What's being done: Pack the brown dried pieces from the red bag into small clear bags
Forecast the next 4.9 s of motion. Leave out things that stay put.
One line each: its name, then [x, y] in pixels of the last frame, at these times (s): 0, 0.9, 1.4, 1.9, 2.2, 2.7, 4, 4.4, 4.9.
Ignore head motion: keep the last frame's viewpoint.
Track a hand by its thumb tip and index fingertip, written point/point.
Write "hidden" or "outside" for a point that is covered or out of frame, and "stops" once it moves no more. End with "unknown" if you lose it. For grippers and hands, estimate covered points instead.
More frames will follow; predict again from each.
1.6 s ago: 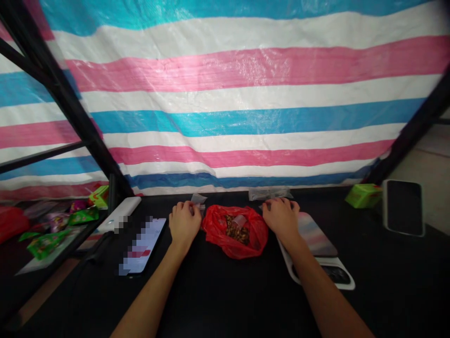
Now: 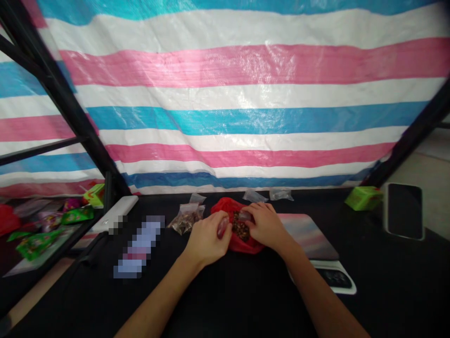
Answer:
small clear zip bag: [223, 225] [212, 216] [213, 217] [212, 217] [209, 217] [214, 214] [222, 224] [224, 221] [223, 221]
small clear scoop cup: [245, 216] [243, 220] [247, 224] [241, 224] [239, 225] [233, 211] [228, 222] [231, 218] [230, 219]
left hand: [229, 226]/[232, 221] [222, 217]/[218, 214] [221, 222]/[222, 215] [220, 221]/[221, 213] [221, 219]/[217, 210] [217, 216]/[218, 199] [228, 231]/[226, 205] [232, 226]/[232, 213] [233, 228]/[229, 211]
right hand: [249, 221]/[241, 213] [248, 226]/[241, 219] [249, 227]/[242, 223] [246, 228]/[239, 221] [240, 231]/[233, 221] [238, 216]/[233, 206] [227, 229]/[221, 218] [234, 223]/[226, 212] [234, 222]/[227, 216]

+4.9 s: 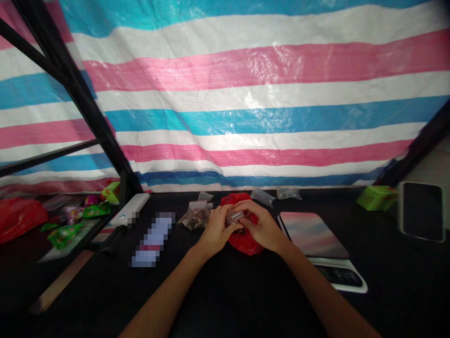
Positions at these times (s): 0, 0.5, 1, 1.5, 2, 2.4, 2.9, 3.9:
small clear zip bag: [231, 218] [226, 214] [221, 216] [220, 214] [226, 215] [229, 217] [226, 216] [222, 215]
small clear scoop cup: [237, 216] [243, 211] [243, 224] [242, 224] [239, 211] [236, 215] [242, 212] [247, 218]
left hand: [241, 225]/[236, 209] [232, 213]/[229, 206] [233, 225]/[223, 211] [229, 224]/[224, 210] [227, 218]/[230, 204] [237, 219]/[234, 209] [233, 216]/[229, 208] [234, 218]/[227, 204]
right hand: [241, 219]/[235, 213] [249, 215]/[240, 204] [251, 229]/[242, 222] [250, 229]/[238, 224] [243, 217]/[236, 205] [244, 217]/[231, 211] [249, 214]/[243, 206] [254, 221]/[247, 213]

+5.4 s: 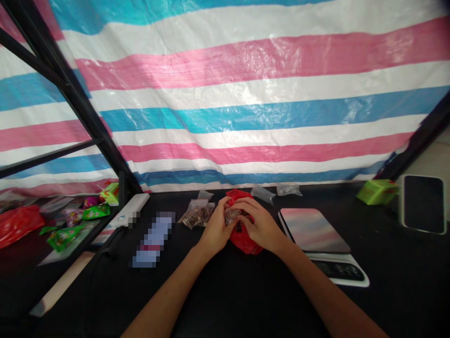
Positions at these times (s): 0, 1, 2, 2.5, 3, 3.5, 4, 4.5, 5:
red plastic bag of dried pieces: [243, 224] [243, 224] [242, 215] [243, 211] [247, 219] stops
small clear zip bag: [229, 217] [223, 215] [214, 208] [214, 209] [219, 213] [219, 212] [218, 213] stops
small clear scoop cup: [236, 214] [245, 209] [251, 195] [245, 213] [245, 215] stops
left hand: [238, 218]/[232, 199] [229, 211]/[223, 214] [228, 207]/[219, 206] [227, 214]/[220, 207] [225, 215]/[225, 214] [229, 215]/[226, 210] unknown
right hand: [241, 216]/[231, 211] [252, 211]/[244, 204] [257, 199]/[249, 188] [252, 214]/[241, 211] [254, 218]/[244, 210] [252, 219]/[242, 212] [247, 220]/[244, 212] [244, 220]/[244, 214] [243, 221]/[246, 214]

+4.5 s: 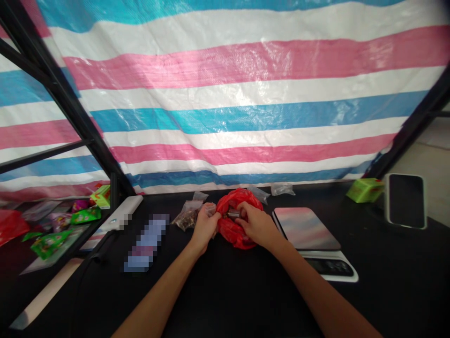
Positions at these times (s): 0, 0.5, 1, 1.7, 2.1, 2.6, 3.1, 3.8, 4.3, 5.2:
red plastic bag of dried pieces: [238, 218] [238, 218] [240, 217] [242, 220] [242, 220] [242, 220] [242, 220] [239, 227] [240, 233] [238, 230]
small clear zip bag: [211, 213] [212, 216] [215, 218] [220, 215] [223, 217] [220, 216] [219, 214] [209, 209] [215, 210] [211, 206]
small clear scoop cup: [234, 214] [237, 214] [239, 214] [228, 213] [228, 214] [231, 208] [245, 201] [247, 190] [251, 194] [236, 216]
left hand: [221, 214]/[217, 209] [224, 216]/[222, 210] [227, 215]/[226, 209] [227, 218]/[227, 209] [232, 218]/[230, 211] [230, 215]/[225, 212] [223, 218]/[221, 212] [222, 213]/[213, 200] [222, 213]/[221, 202] [222, 208]/[216, 204]
right hand: [239, 219]/[239, 214] [238, 220]/[241, 214] [241, 221]/[237, 211] [234, 220]/[225, 206] [231, 220]/[224, 207] [236, 211]/[232, 205] [248, 203]/[246, 197] [251, 195]/[253, 187] [251, 194]/[256, 192] [243, 219]/[239, 212]

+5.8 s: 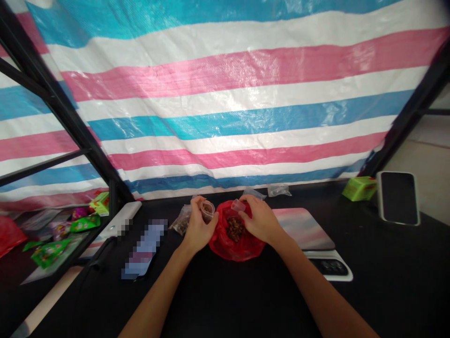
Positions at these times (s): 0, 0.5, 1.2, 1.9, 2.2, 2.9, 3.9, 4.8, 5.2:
small clear zip bag: [207, 211] [224, 223] [223, 226] stops
small clear scoop cup: [238, 206] [247, 199] [244, 202] [244, 201] [237, 206] [236, 215] [238, 211] [236, 219] [235, 221]
left hand: [217, 211]/[207, 200] [225, 225]/[229, 210] [222, 228]/[226, 224] [225, 228]/[230, 215] [223, 229]/[231, 214] [219, 226]/[227, 219] [224, 227]/[228, 222] stops
right hand: [242, 211]/[239, 203] [246, 206]/[248, 200] [245, 207]/[247, 201] [246, 206]/[247, 200] [246, 210]/[237, 201] [243, 217]/[234, 210] [246, 215]/[240, 208] [243, 222]/[238, 217] [245, 223]/[236, 216]

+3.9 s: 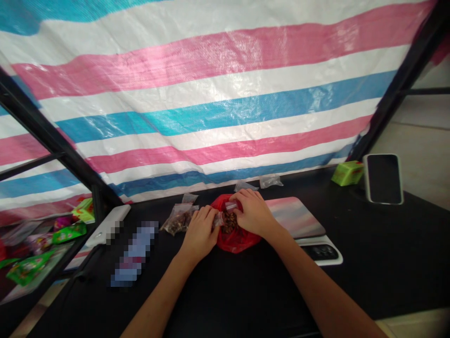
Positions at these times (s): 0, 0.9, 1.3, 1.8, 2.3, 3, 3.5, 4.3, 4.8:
small clear zip bag: [217, 220] [215, 221] [215, 222] [214, 221] [214, 219] [207, 215] [213, 219] [292, 215] [293, 216]
small clear scoop cup: [231, 206] [230, 214] [229, 216] [229, 218] [228, 221] [223, 215] [225, 216] [230, 217] [230, 217]
left hand: [216, 223]/[221, 217] [218, 221]/[222, 219] [217, 221]/[220, 219] [216, 221]/[217, 212] [214, 222]/[217, 209] [216, 216]/[205, 202] [220, 226]/[211, 201] [207, 216]/[212, 208] [207, 211]/[206, 205]
right hand: [238, 209]/[232, 203] [236, 216]/[230, 212] [237, 217]/[228, 210] [237, 219]/[225, 219] [239, 225]/[224, 225] [217, 226]/[214, 213] [220, 210]/[221, 211] [288, 197]/[282, 194] [317, 204]/[304, 194]

